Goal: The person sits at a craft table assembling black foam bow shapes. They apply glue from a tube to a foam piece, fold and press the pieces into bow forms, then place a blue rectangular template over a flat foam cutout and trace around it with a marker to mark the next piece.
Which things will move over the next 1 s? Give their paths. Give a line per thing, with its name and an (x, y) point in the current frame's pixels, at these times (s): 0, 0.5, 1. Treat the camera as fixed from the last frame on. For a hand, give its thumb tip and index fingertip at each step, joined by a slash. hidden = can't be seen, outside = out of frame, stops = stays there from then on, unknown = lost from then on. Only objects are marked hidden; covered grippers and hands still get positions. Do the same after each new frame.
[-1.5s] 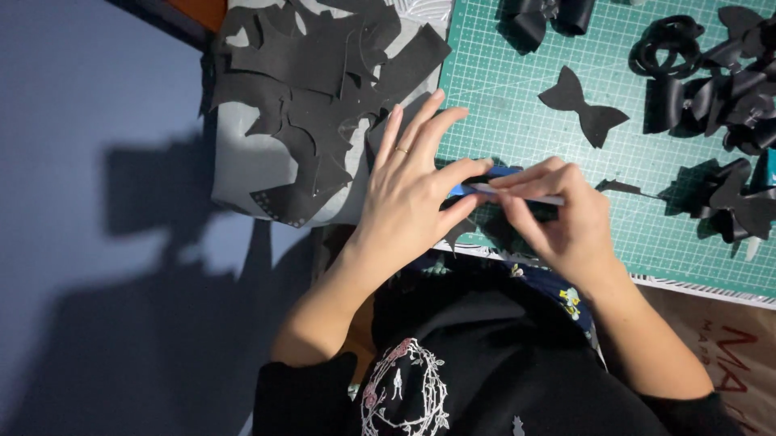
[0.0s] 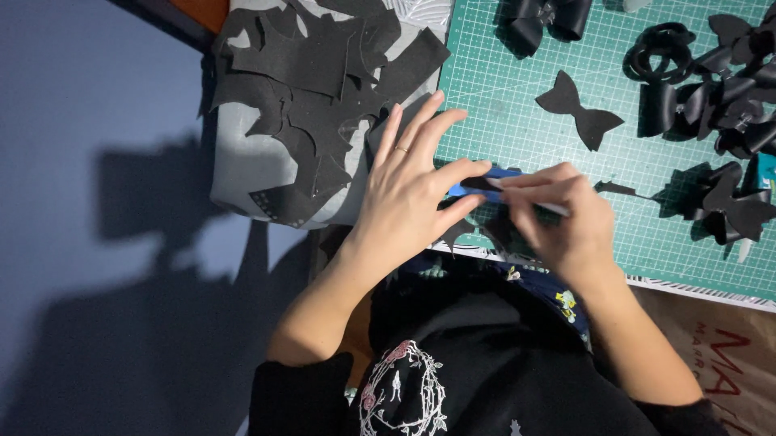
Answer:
white marking pen: (529, 196) (520, 195) (670, 205)
right hand: (503, 198)/(533, 196) (498, 196)/(528, 193) (623, 202)/(675, 204)

